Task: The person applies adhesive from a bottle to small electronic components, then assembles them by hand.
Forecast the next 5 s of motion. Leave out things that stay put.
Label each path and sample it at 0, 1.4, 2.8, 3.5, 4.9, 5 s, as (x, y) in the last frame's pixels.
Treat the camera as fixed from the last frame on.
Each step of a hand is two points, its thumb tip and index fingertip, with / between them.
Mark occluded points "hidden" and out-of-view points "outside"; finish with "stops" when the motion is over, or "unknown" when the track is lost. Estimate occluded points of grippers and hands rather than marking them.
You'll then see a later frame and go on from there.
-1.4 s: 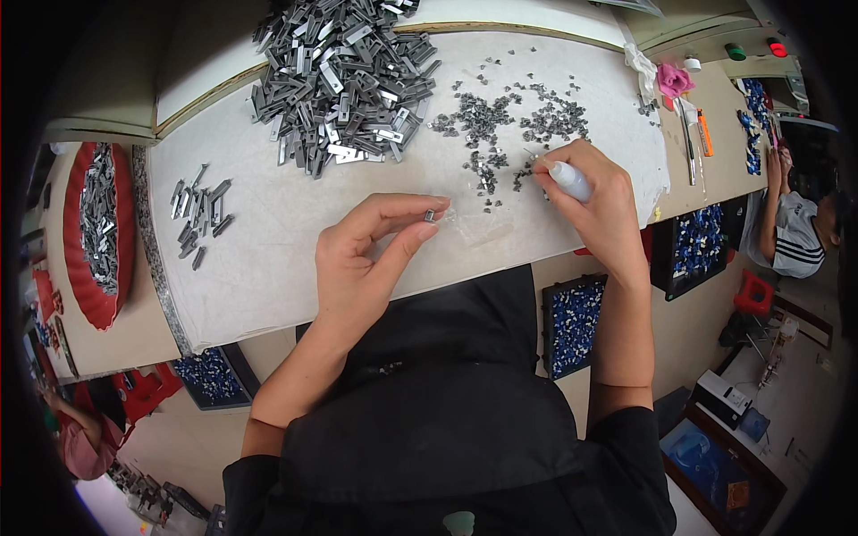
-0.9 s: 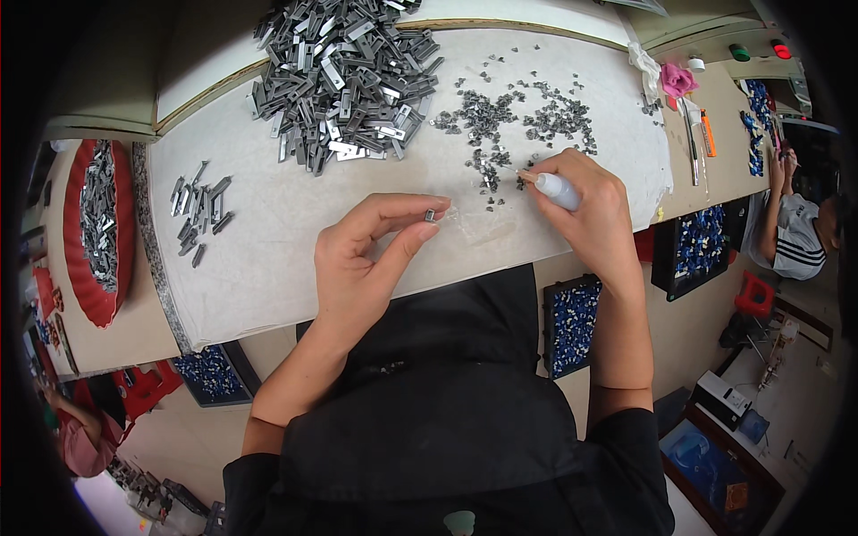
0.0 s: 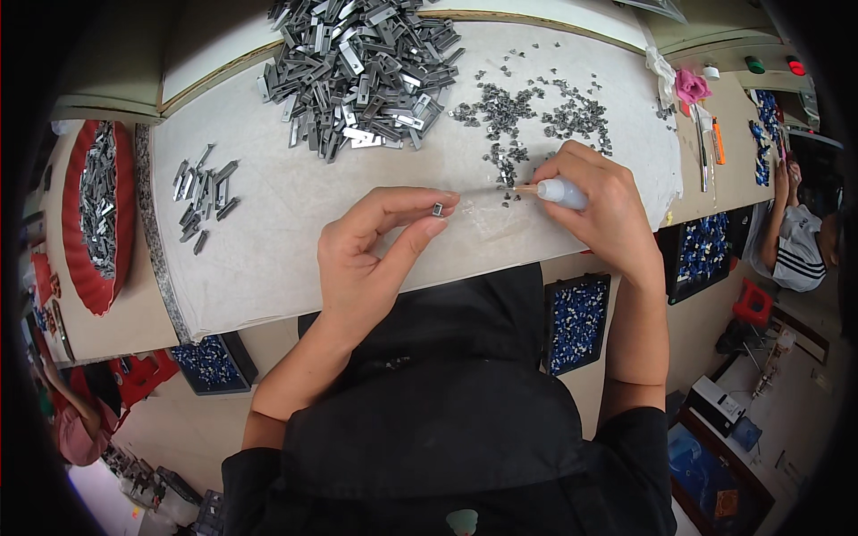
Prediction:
translucent glue bottle with needle tip: (560, 193) (564, 193) (513, 202) (502, 180) (500, 211) (483, 199)
rectangular silver metal housing: (438, 209) (436, 210) (457, 223) (430, 207) (419, 229) (398, 217)
left hand: (434, 223)/(441, 197) (431, 223)/(434, 198) (454, 218)/(458, 200) (445, 197)/(447, 175) (432, 219)/(439, 197) (416, 209)/(422, 191)
right hand: (554, 200)/(549, 179) (532, 199)/(534, 180) (473, 210)/(481, 206) (458, 181)/(469, 174) (450, 207)/(460, 203) (434, 201)/(443, 199)

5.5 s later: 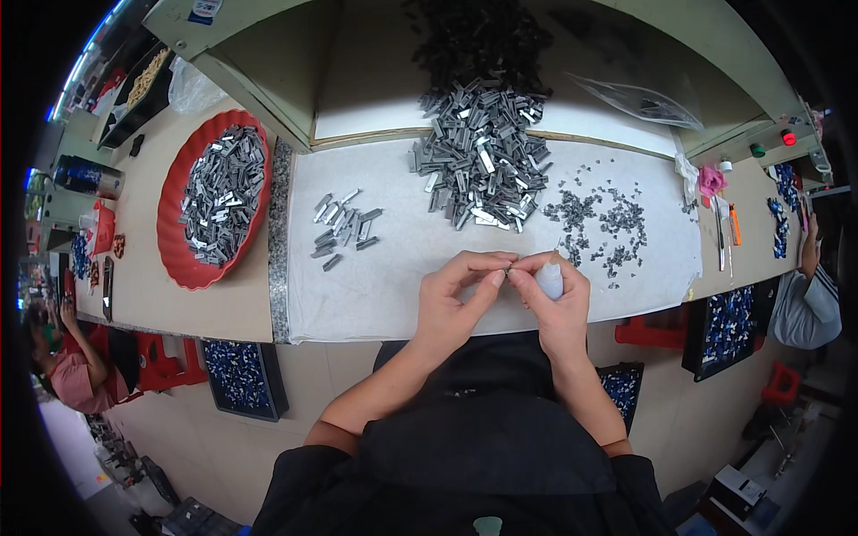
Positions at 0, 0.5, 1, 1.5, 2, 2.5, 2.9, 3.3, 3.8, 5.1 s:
translucent glue bottle with needle tip: (550, 279) (552, 285) (556, 277) (551, 277) (545, 288) (539, 283) (607, 266) (625, 292) (634, 303) (603, 321)
rectangular silver metal housing: (507, 269) (507, 280) (507, 264) (509, 272) (502, 279) (499, 275) (438, 246) (385, 222) stops
left hand: (496, 275)/(504, 263) (497, 286)/(504, 273) (497, 273)/(503, 251) (498, 277)/(505, 264) (493, 282)/(499, 271) (488, 280)/(494, 270) (429, 236)/(432, 221) (517, 216)/(520, 209) (537, 275)/(543, 249) (536, 279)/(545, 263)
right hand: (516, 273)/(516, 270) (514, 281)/(514, 280) (519, 272)/(517, 270) (516, 273)/(517, 273) (508, 281)/(511, 280) (506, 279)/(506, 276) (579, 257)/(578, 244) (611, 300)/(628, 272) (621, 315)/(638, 289) (575, 335)/(615, 315)

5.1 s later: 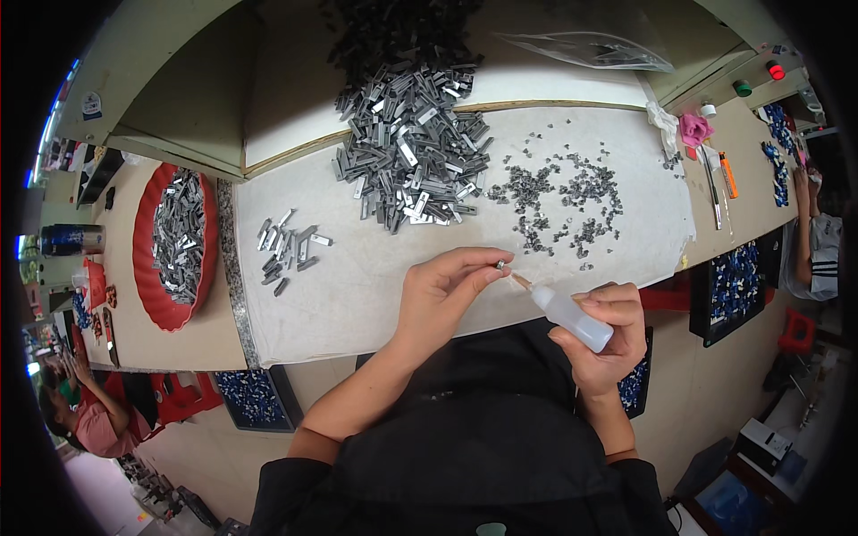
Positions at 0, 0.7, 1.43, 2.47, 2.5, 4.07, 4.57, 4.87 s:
translucent glue bottle with needle tip: (571, 316) (592, 313) (641, 180) (632, 172) (634, 176) (622, 160) stops
right hand: (540, 334)/(585, 308) (563, 326)/(609, 301) (624, 179)/(628, 178) (613, 174)/(619, 172) (614, 178)/(619, 175) (609, 162)/(609, 154) stops

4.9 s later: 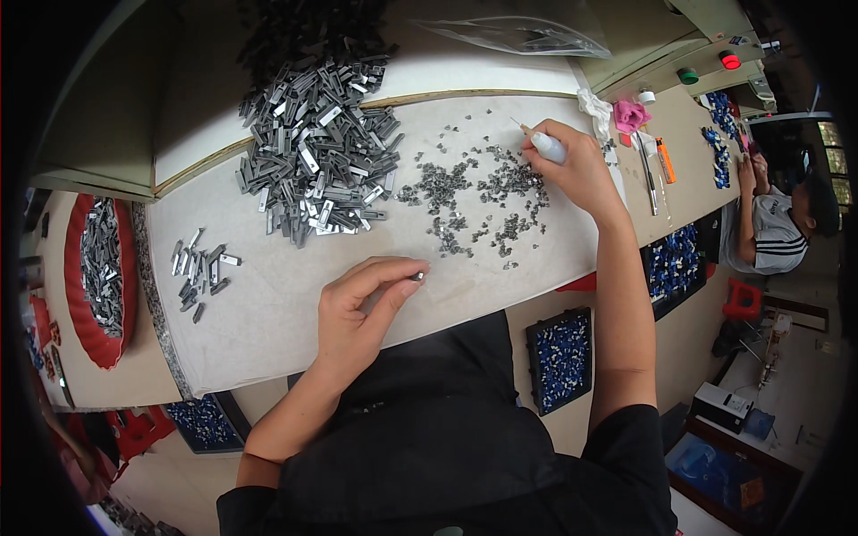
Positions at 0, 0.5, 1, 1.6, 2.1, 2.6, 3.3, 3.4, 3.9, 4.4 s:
translucent glue bottle with needle tip: (547, 146) (542, 147) (472, 255) (466, 262) (453, 266) (459, 268) (463, 268) (459, 272) stops
rectangular silver metal housing: (418, 276) (420, 273) (422, 269) (427, 270) (411, 276) (419, 276) (407, 270) (404, 269) (403, 278) (398, 275)
tiny gray metal insert: hidden (519, 154) (426, 265) (427, 268) (423, 271) (419, 273) (408, 266) (406, 266) (405, 276) (399, 272)
right hand: (530, 153)/(534, 149) (526, 154)/(531, 146) (441, 267)/(443, 254) (451, 275)/(451, 255) (449, 274)/(443, 256) (441, 278)/(436, 259) (414, 273)/(417, 268) (412, 273)/(416, 270) (412, 275)/(412, 271) (409, 273)/(408, 272)

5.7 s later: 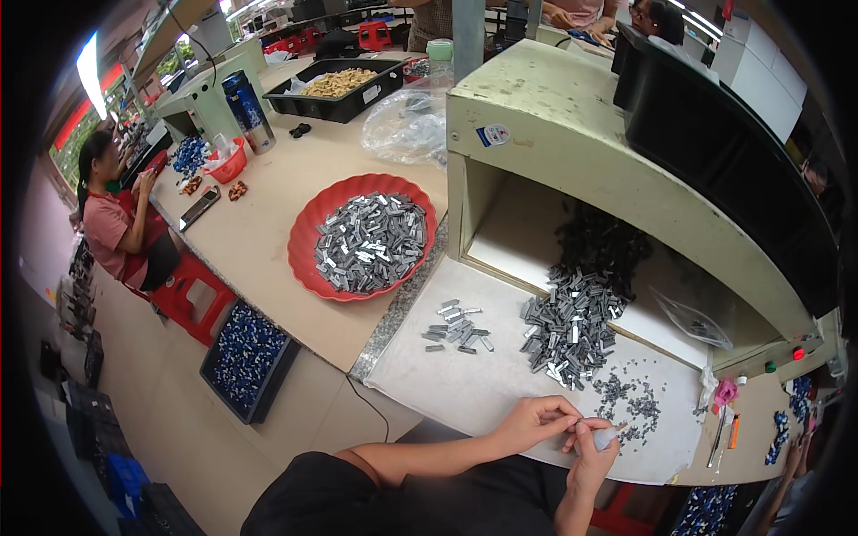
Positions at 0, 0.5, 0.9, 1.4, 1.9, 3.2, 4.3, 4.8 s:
translucent glue bottle with needle tip: (603, 437) (605, 434) (610, 432) (606, 435) (603, 435) (595, 440) (600, 454) (591, 456)
rectangular silver metal housing: (575, 423) (574, 420) (576, 418) (574, 421) (574, 421) (573, 415) hidden (494, 356)
left hand: (569, 422)/(576, 419) (578, 420)/(581, 422) (580, 419)/(583, 421) (578, 420)/(583, 422) (577, 423)/(584, 420) (558, 417)/(569, 407) (509, 369)/(521, 357) (573, 391)/(577, 385)
right hand: (580, 425)/(583, 423) (588, 419)/(591, 421) (593, 417)/(597, 419) (591, 418)/(595, 420) (590, 420)/(592, 422) (574, 423)/(579, 421) (581, 442)/(588, 434) (576, 445)/(585, 437)

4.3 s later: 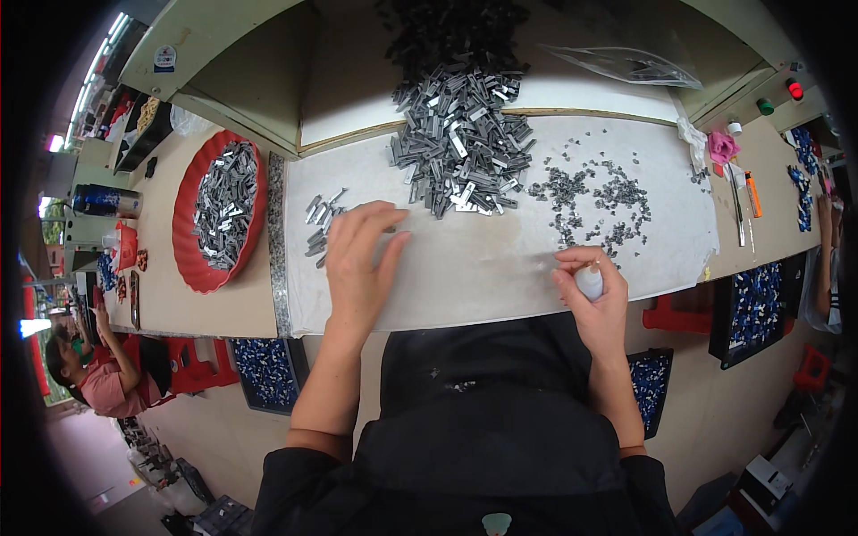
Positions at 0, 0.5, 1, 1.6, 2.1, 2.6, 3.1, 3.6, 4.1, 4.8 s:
translucent glue bottle with needle tip: (589, 281) (581, 287) (596, 271) (591, 271) (610, 263) (600, 257) (612, 270) (620, 282) (634, 306) (609, 316)
rectangular silver metal housing: hidden hidden (558, 261) (543, 242) (550, 239) (543, 241) (553, 253) (537, 256) stops
left hand: (408, 236)/(409, 217) (510, 217)/(509, 207) (547, 269)/(550, 254) (534, 258)/(542, 236) (539, 253)/(545, 234) (533, 254)/(540, 235) (542, 263)/(549, 242) (526, 262)/(532, 244) (533, 268)/(539, 247) unknown
right hand: (555, 275)/(560, 261) (553, 280)/(560, 266) (561, 268)/(564, 255) (578, 279)/(587, 251) (599, 273)/(607, 234) (590, 269)/(598, 231) (600, 283)/(609, 243) (605, 295)/(624, 265) (618, 315)/(649, 296) (575, 329)/(621, 304)

